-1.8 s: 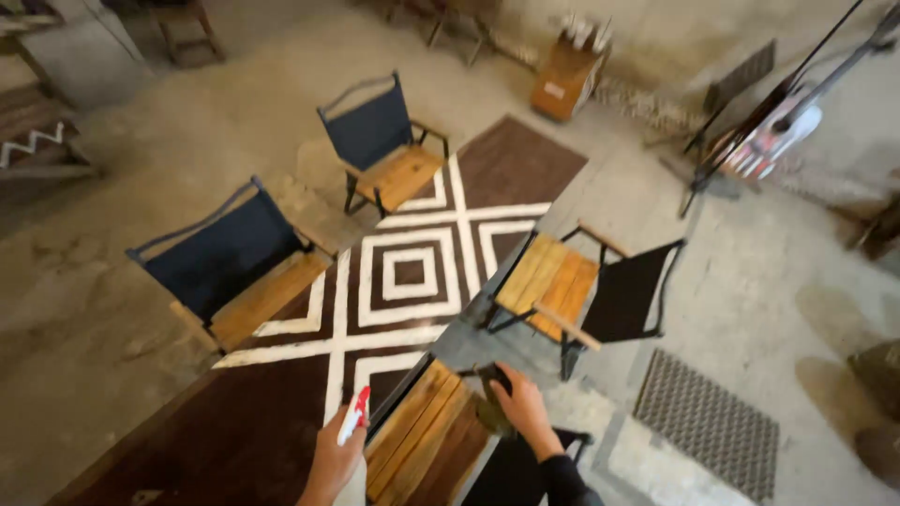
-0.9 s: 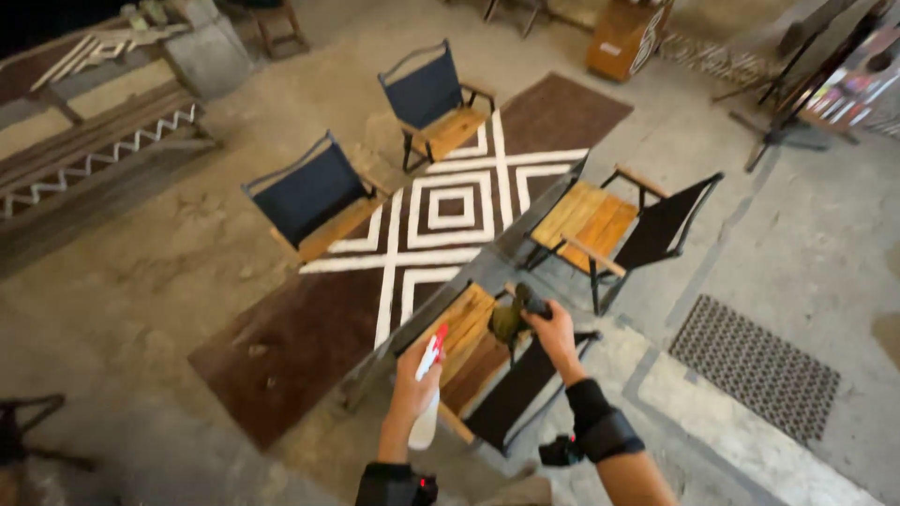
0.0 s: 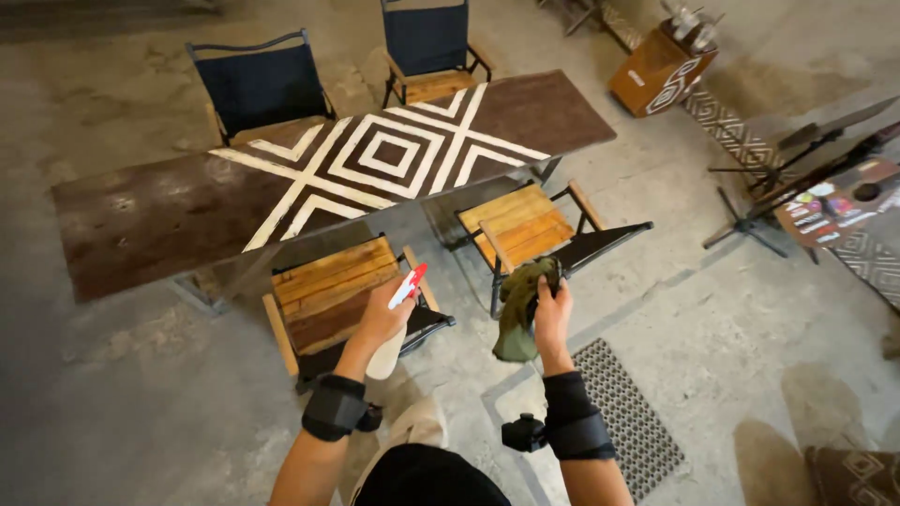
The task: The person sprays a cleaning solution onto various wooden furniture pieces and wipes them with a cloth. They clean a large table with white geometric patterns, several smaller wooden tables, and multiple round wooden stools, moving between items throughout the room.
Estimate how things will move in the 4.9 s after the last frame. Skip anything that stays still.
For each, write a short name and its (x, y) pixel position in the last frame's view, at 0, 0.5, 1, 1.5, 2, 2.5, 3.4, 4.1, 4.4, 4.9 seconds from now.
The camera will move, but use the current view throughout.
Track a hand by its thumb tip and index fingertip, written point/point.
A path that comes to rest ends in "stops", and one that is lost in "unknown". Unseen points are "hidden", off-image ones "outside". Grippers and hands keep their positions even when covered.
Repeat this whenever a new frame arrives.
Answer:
white spray bottle with red nozzle: (395, 318) (434, 235) (445, 203) (429, 177) (397, 135) (376, 135) (370, 134) (388, 142) (417, 142) (413, 167)
dark olive cleaning cloth: (522, 309) (523, 204) (528, 168) (498, 145) (441, 141) (376, 155) (406, 159) (391, 158) (488, 139) (397, 182)
left hand: (409, 299)/(412, 293) (444, 224)/(447, 212) (450, 187)/(449, 178) (430, 162)/(426, 157) (404, 135)/(398, 132) (379, 135)/(374, 133) (373, 134)/(367, 132) (391, 142)/(386, 140) (419, 142)/(414, 140) (415, 167)/(413, 165)
right hand: (542, 277)/(537, 275) (538, 191)/(533, 190) (537, 151)/(533, 149) (505, 134)/(502, 133) (447, 141)/(450, 134) (386, 163)/(381, 152) (415, 153)/(410, 152) (408, 158)/(397, 155) (487, 148)/(490, 139) (408, 190)/(400, 182)

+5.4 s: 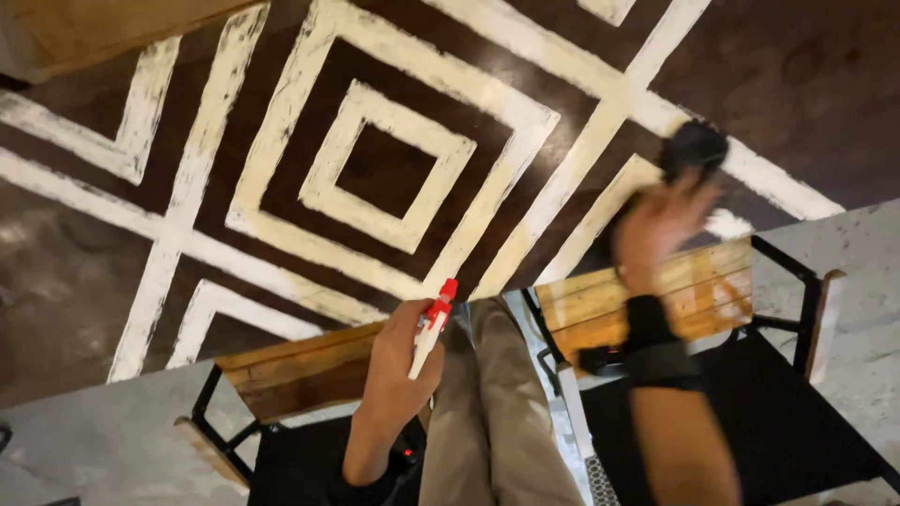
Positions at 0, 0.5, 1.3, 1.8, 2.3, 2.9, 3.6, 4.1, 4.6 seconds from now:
white spray bottle with red nozzle: (427, 335) (437, 248) (448, 293) outside outside outside outside outside outside
dark olive cleaning cloth: (689, 157) (462, 45) (453, 165) (658, 291) outside outside outside outside outside
left hand: (432, 344)/(431, 307) (441, 254)/(439, 213) (458, 303)/(457, 265) outside outside outside outside outside outside
right hand: (647, 202)/(672, 170) (495, 75)/(478, 37) (487, 211)/(468, 177) (714, 272)/(717, 254) outside outside outside outside outside

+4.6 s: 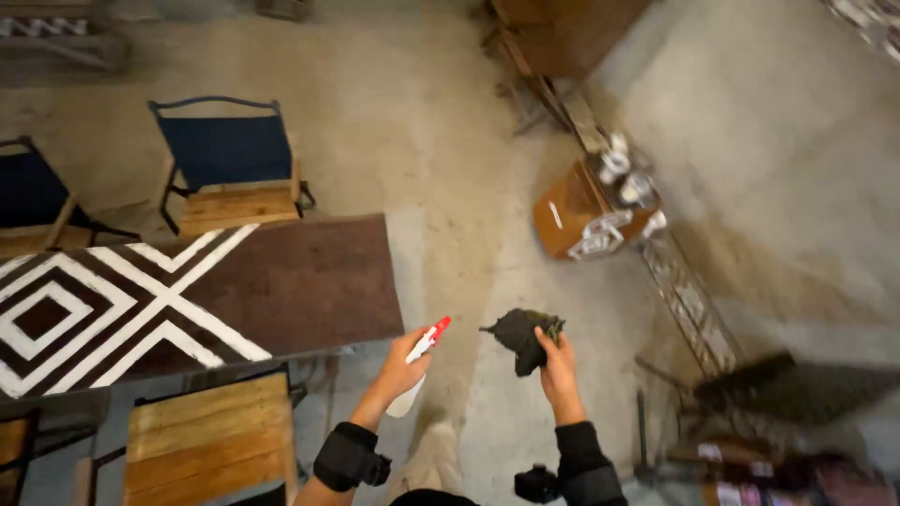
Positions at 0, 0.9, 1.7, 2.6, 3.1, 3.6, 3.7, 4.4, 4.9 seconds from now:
white spray bottle with red nozzle: (418, 361) (416, 140) (325, 142) (292, 231) (293, 257) (300, 272) (294, 272) (289, 227) (299, 209)
dark olive cleaning cloth: (523, 337) (475, 110) (297, 82) (239, 215) (198, 326) (189, 318) (149, 339) (189, 254) (273, 237)
left hand: (428, 350)/(431, 329) (420, 135)/(416, 120) (320, 138)/(307, 140) (283, 232)/(279, 236) (293, 256)/(285, 267) (300, 269)/(292, 281) (294, 269)/(286, 282) (286, 227)/(279, 237) (296, 208)/(290, 216)
right hand: (540, 328)/(539, 318) (477, 101)/(474, 99) (296, 76)/(284, 79) (243, 209)/(228, 214) (226, 317)/(212, 327) (202, 314)/(186, 325) (161, 341)/(139, 351) (206, 256)/(188, 264) (280, 222)/(273, 235)

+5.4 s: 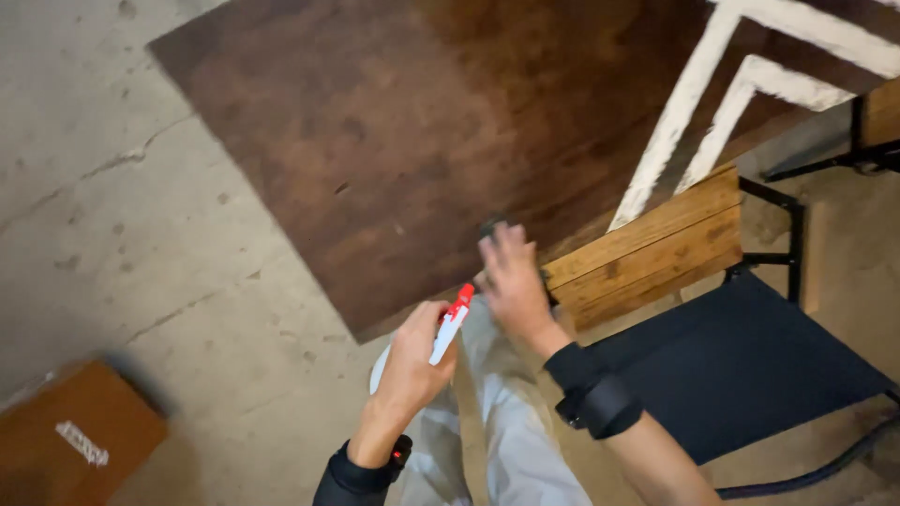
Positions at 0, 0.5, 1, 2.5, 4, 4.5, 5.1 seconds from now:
white spray bottle with red nozzle: (439, 337) (344, 398) (310, 444) (212, 272) (246, 355) (273, 424) (290, 269)
dark olive cleaning cloth: (498, 242) (543, 212) (448, 243) outside (309, 163) (479, 139) (523, 2)
left hand: (446, 335)/(450, 311) (347, 403)/(348, 376) (315, 452)/(308, 425) (221, 278)/(202, 242) (251, 358)/(237, 325) (278, 430)/(267, 398) (297, 277)/(288, 239)
right hand: (484, 277)/(494, 236) (512, 244)/(524, 211) (449, 276)/(444, 244) (413, 26)/outside (334, 223)/(301, 189) (450, 185)/(455, 144) (516, 54)/(520, 0)

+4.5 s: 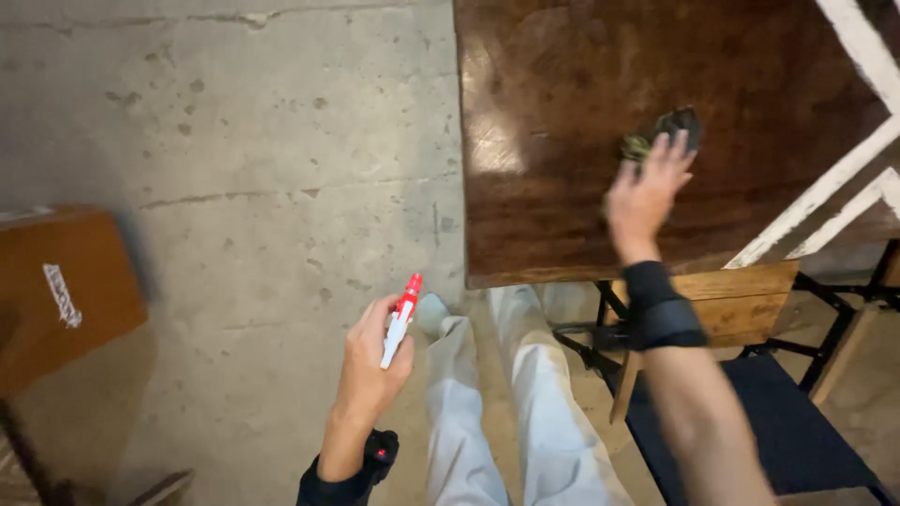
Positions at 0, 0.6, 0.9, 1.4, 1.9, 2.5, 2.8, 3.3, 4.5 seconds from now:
white spray bottle with red nozzle: (398, 326) (520, 175) (533, 123) (542, 106) (464, 184) (446, 248) (445, 255) (467, 213) (493, 376)
dark olive cleaning cloth: (667, 136) (742, 38) outside outside (452, 110) (489, 57) outside outside (518, 202)
left hand: (401, 334)/(399, 299) (522, 186)/(528, 146) (540, 131)/(543, 89) (548, 114)/(549, 69) (471, 196)/(467, 156) (454, 254)/(443, 219) (452, 257)/(439, 226) (470, 218)/(460, 182) (496, 388)/(500, 355)
right hand: (612, 168)/(637, 134) (711, 79)/(740, 36) outside outside (471, 144)/(446, 106) (506, 124)/(495, 66) (496, 5)/outside outside (508, 260)/(521, 217)

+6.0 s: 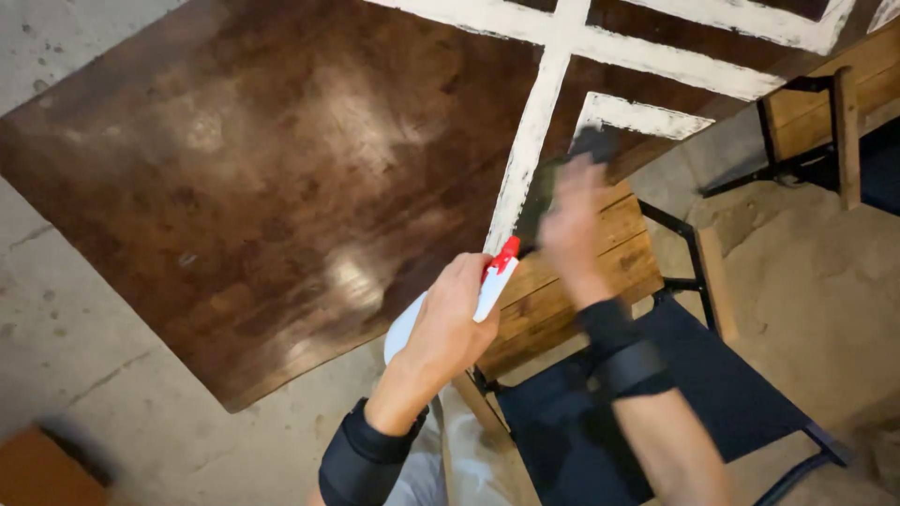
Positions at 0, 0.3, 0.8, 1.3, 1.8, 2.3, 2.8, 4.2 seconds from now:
white spray bottle with red nozzle: (471, 298) (452, 294) (378, 339) outside outside outside outside hidden
dark olive cleaning cloth: (570, 169) (502, 185) (516, 179) (250, 387) (170, 445) outside outside hidden
left hand: (488, 292)/(491, 259) (468, 291)/(470, 262) (388, 340)/(390, 308) outside outside outside outside unknown
right hand: (547, 207)/(558, 167) (530, 211)/(512, 185) (478, 212)/(501, 174) (234, 372)/(212, 350) (92, 427)/(110, 390) outside outside unknown

